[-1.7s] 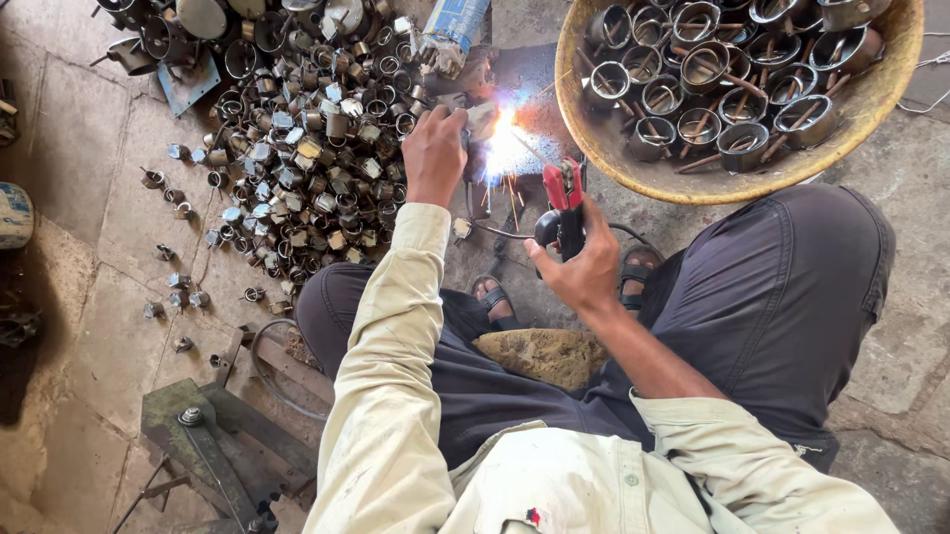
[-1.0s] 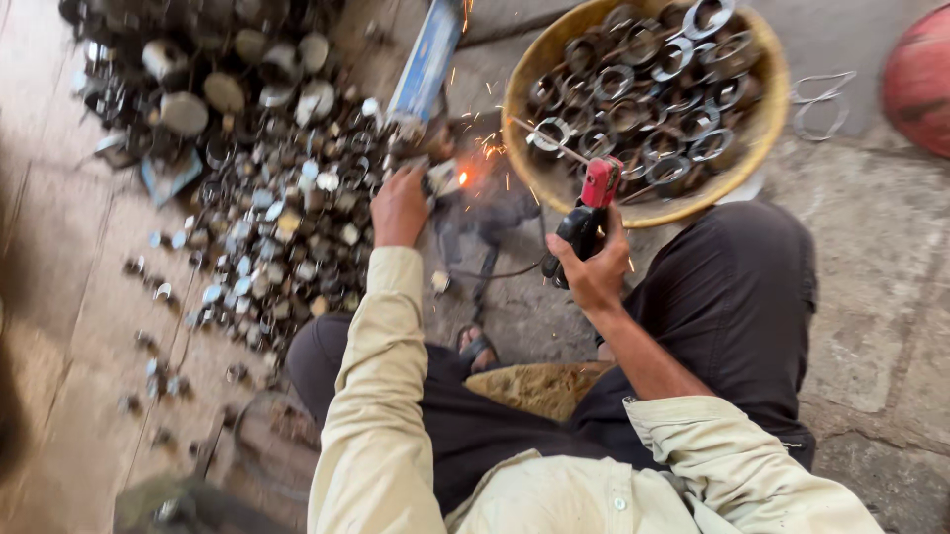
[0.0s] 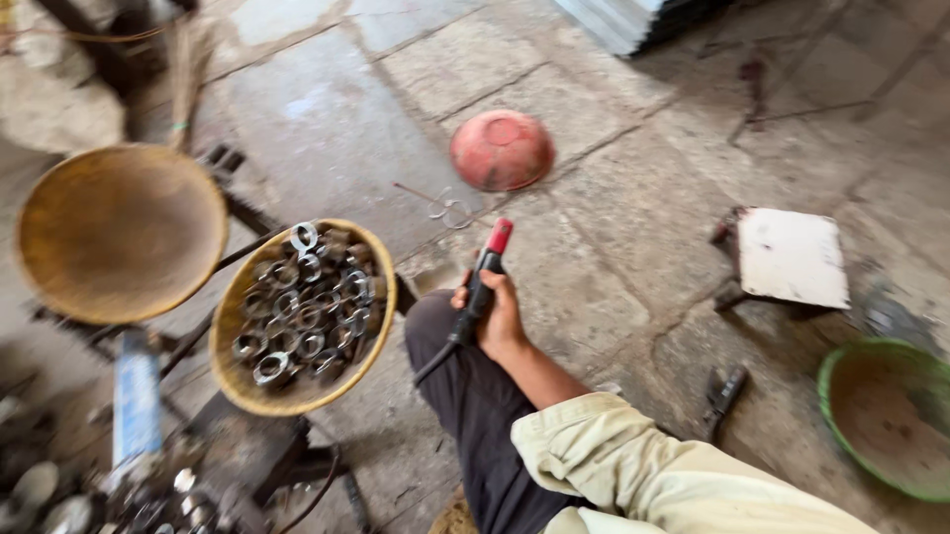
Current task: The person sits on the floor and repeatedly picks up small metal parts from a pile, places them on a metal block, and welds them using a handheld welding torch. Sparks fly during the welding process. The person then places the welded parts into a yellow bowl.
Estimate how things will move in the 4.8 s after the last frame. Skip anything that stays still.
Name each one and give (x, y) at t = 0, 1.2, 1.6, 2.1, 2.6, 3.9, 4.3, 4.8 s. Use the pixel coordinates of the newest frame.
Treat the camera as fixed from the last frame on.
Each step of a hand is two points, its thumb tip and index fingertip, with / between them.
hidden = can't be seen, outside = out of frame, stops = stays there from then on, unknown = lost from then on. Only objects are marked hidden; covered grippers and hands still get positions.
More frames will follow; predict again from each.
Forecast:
red and black welding electrode holder: (484, 276) (490, 271) (345, 341) (314, 427) (297, 439) (306, 418) (291, 437) (285, 444)
small capped metal ring with pin: hidden (292, 321) (230, 460) (224, 464) (223, 457) hidden (221, 457) (216, 460)
left hand: (192, 496)/(151, 477) (296, 325)/(288, 311) (213, 481)/(206, 492) (215, 495)/(204, 488) (199, 499)/(198, 483) stops
right hand: (488, 275)/(478, 256) (491, 273)/(475, 252) (331, 358)/(342, 324) (299, 469)/(309, 415) (297, 483)/(290, 420) (296, 456)/(301, 423) (294, 479)/(283, 422) (289, 483)/(276, 430)

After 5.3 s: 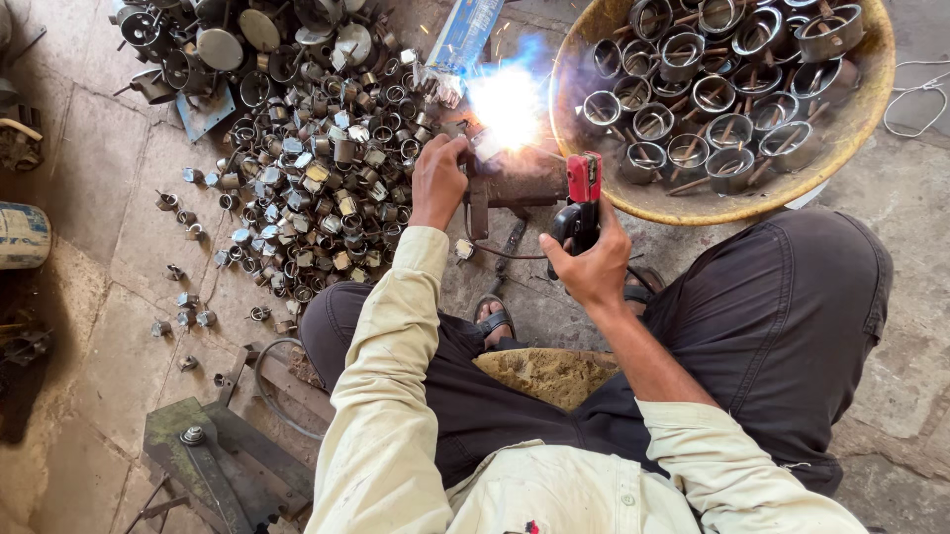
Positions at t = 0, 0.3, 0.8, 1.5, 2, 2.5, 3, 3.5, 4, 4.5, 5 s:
red and black welding electrode holder: (579, 208) (576, 209) (579, 208) (577, 208) (560, 214) (579, 207) (692, 199) (736, 202) (735, 201) (680, 211) (585, 224)
small capped metal ring with pin: (485, 142) (486, 142) (487, 145) (488, 145) (485, 147) (490, 147) (346, 96) (328, 106) (328, 106) (328, 106) hidden
small capped metal ring with pin: hidden hidden hidden hidden hidden hidden hidden hidden hidden (451, 164) (486, 163)
left hand: (453, 162)/(463, 150) (453, 162)/(465, 144) (458, 164)/(466, 144) (454, 165)/(464, 147) (449, 163)/(461, 151) (453, 169)/(455, 144) (347, 128)/(315, 92) (629, 154)/(659, 130) (614, 107)/(637, 98) (475, 158)/(468, 152) (463, 177)/(460, 168)
right hand: (546, 237)/(575, 199) (544, 237)/(572, 204) (544, 235)/(571, 208) (535, 236)/(575, 194) (525, 244)/(567, 187) (536, 230)/(583, 184) (642, 203)/(691, 182) (719, 187)/(734, 181) (720, 188)/(731, 184) (665, 199)/(680, 188) (548, 245)/(580, 215)

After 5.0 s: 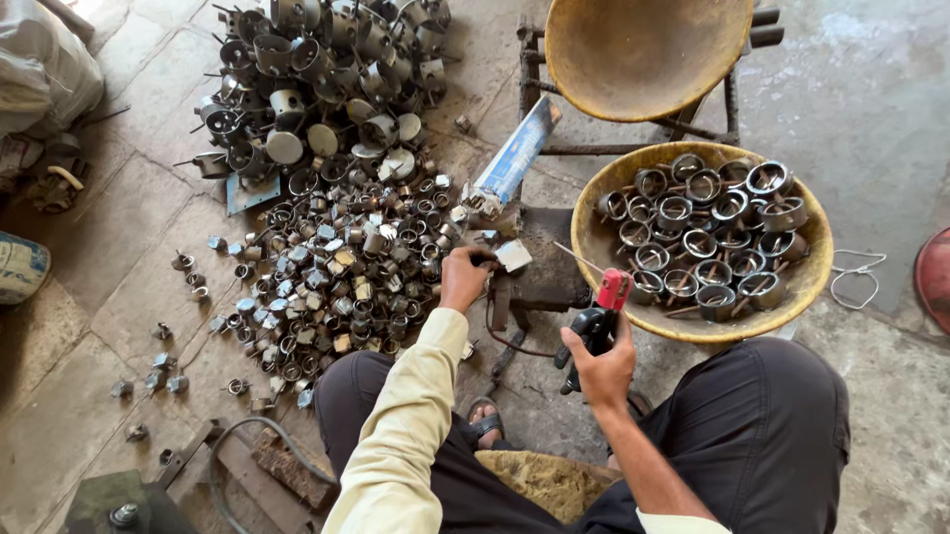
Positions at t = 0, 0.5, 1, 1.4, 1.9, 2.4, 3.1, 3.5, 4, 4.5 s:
red and black welding electrode holder: (598, 319) (572, 313) (571, 309) (573, 307) (573, 305) (576, 310) (610, 307) (672, 309) (863, 356) (875, 348)
small capped metal ring with pin: (512, 257) (515, 246) (516, 241) (519, 240) (521, 236) (521, 237) (521, 239) (458, 208) (460, 228) hidden
small capped metal ring with pin: (784, 215) (784, 215) (784, 215) (784, 215) (784, 215) (784, 215) (784, 215) (784, 215) (784, 215) (821, 224)
left hand: (491, 264)/(489, 256) (482, 255)/(491, 247) (483, 252)/(493, 245) (482, 251)/(495, 243) (486, 245)/(494, 240) (485, 247)/(493, 240) (485, 251)/(493, 235) (427, 227)/(425, 206) (745, 265)/(781, 227) (805, 226)/(833, 225)
right hand: (564, 331)/(594, 311) (541, 333)/(575, 295) (542, 327)/(569, 298) (541, 327)/(572, 294) (542, 325)/(570, 296) (547, 323)/(566, 311) (581, 313)/(601, 303) (643, 309)/(669, 297) (848, 347)/(898, 333) (863, 341)/(902, 327)

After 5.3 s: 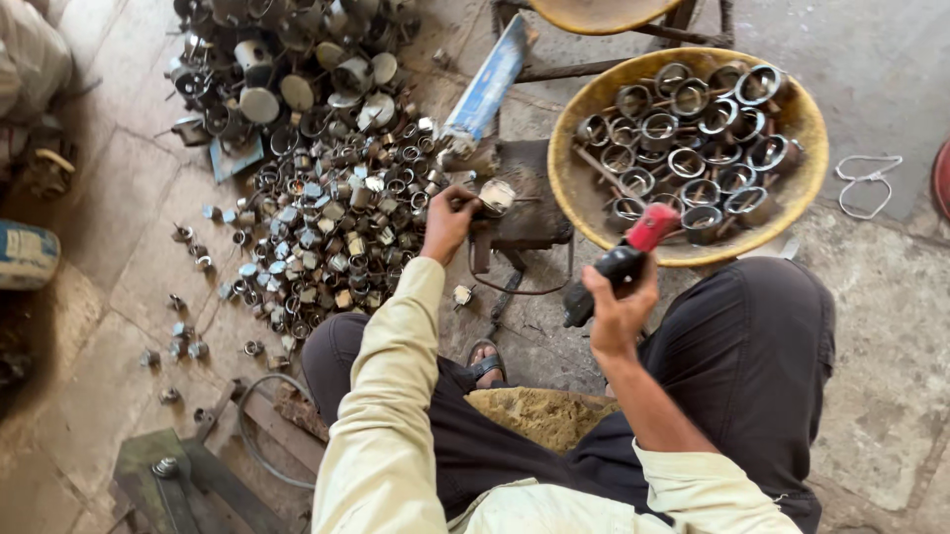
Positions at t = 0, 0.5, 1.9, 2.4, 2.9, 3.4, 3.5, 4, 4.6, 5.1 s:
red and black welding electrode holder: (622, 263) (556, 248) (549, 250) (551, 251) (555, 250) (558, 248) (557, 249) (554, 249) (560, 248) (558, 256)
right hand: (587, 269)/(618, 244) (524, 267)/(554, 242) (520, 272)/(548, 235) (523, 272)/(545, 250) (526, 269)/(546, 250) (527, 266)/(552, 245) (525, 268)/(552, 245) (525, 268)/(545, 250) (530, 266)/(552, 249) (529, 269)/(548, 256)

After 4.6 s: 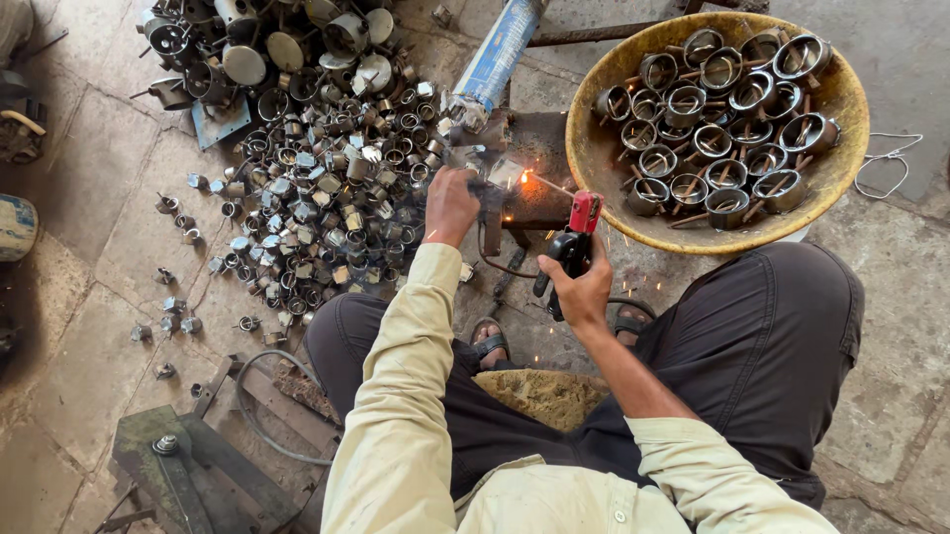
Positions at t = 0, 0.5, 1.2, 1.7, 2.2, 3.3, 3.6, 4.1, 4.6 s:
red and black welding electrode holder: (574, 240) (572, 249) (600, 245) (676, 237) (893, 258) (728, 259) (604, 252) (576, 235) (569, 232)
small capped metal ring with pin: (506, 175) (500, 175) (501, 187) (472, 186) hidden hidden hidden hidden hidden
small capped metal ring with pin: hidden hidden hidden hidden hidden (537, 200) (508, 188) (511, 174) (511, 174)
left hand: (469, 193)/(473, 172) (469, 191)/(476, 178) (469, 200)/(480, 186) (441, 204)/(441, 201) (718, 162)/(763, 116) (519, 203)/(515, 201) (488, 188)/(485, 185) (480, 180)/(485, 168) (468, 181)/(481, 171)
right hand: (543, 259)/(565, 240) (541, 262)/(561, 248) (567, 256)/(594, 234) (645, 241)/(677, 222) (867, 254)/(924, 232) (700, 262)/(731, 232) (571, 262)/(596, 244) (541, 252)/(575, 223) (536, 255)/(566, 228)

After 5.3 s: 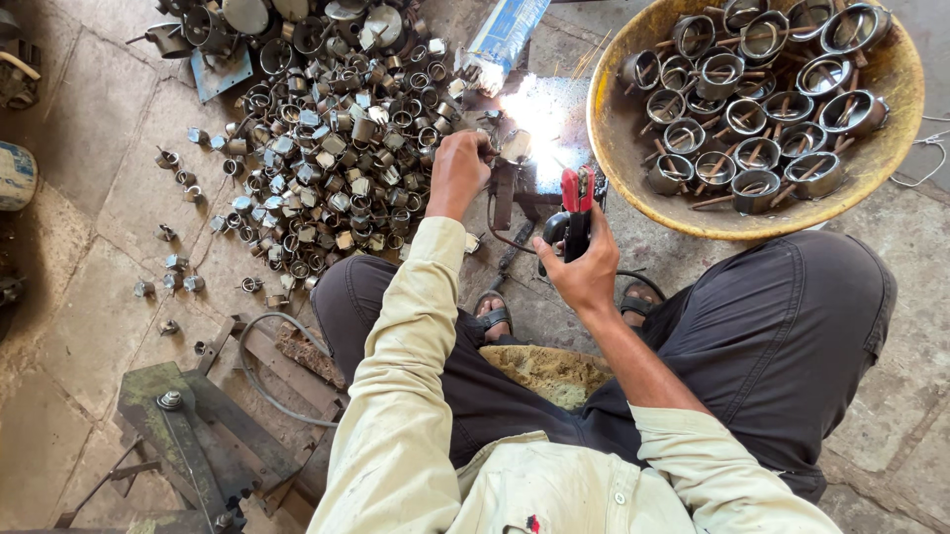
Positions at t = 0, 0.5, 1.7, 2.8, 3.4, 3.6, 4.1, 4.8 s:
right hand: (538, 240)/(575, 200) (537, 241)/(579, 194) (538, 239)/(573, 198) (539, 239)/(573, 201) (543, 240)/(572, 209) (545, 237)/(580, 204) (540, 238)/(571, 207) (551, 233)/(599, 196)

